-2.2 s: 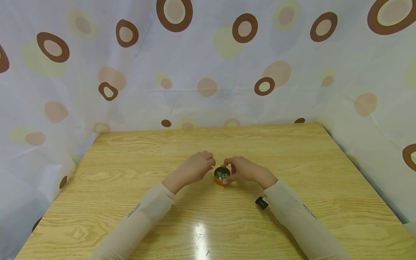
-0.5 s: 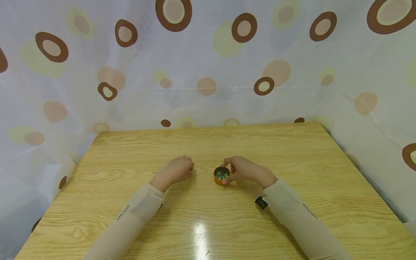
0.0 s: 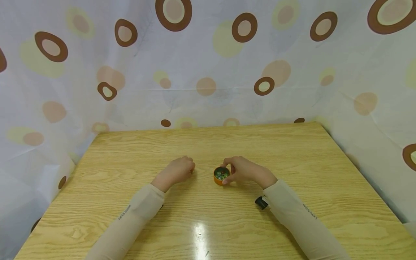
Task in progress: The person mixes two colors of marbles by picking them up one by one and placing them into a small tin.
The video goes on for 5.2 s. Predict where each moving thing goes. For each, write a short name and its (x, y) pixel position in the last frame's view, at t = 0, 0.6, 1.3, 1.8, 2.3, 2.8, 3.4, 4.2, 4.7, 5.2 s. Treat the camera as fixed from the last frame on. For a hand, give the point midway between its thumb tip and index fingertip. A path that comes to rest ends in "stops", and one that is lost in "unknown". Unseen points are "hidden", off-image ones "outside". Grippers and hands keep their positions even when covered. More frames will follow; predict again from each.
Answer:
dark green glass marble: (193, 171) (205, 170) hidden hidden hidden hidden hidden hidden hidden hidden
pale glass marble: hidden hidden hidden hidden hidden hidden (187, 170) (185, 170) (186, 169) (196, 169)
left hand: (197, 171) (209, 169) (221, 170) (220, 169) (209, 166) (200, 168) (192, 170) (189, 175) (191, 170) (200, 168)

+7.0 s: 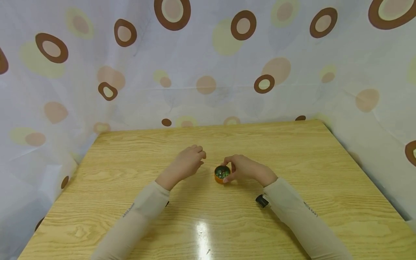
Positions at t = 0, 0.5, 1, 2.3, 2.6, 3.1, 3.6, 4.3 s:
left hand: (209, 161) (198, 167) (193, 170) (194, 170) (199, 166) (213, 165) (224, 168) (221, 166)

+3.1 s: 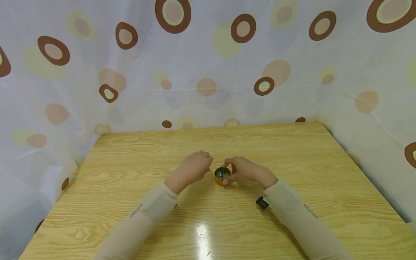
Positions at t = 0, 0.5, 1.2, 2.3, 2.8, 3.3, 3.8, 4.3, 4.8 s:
dark green glass marble: hidden hidden hidden hidden hidden hidden (185, 178) (187, 177) (198, 173)
left hand: (213, 167) (224, 169) (221, 168) (206, 168) (196, 172) (190, 174) (189, 176) (192, 175) (202, 171)

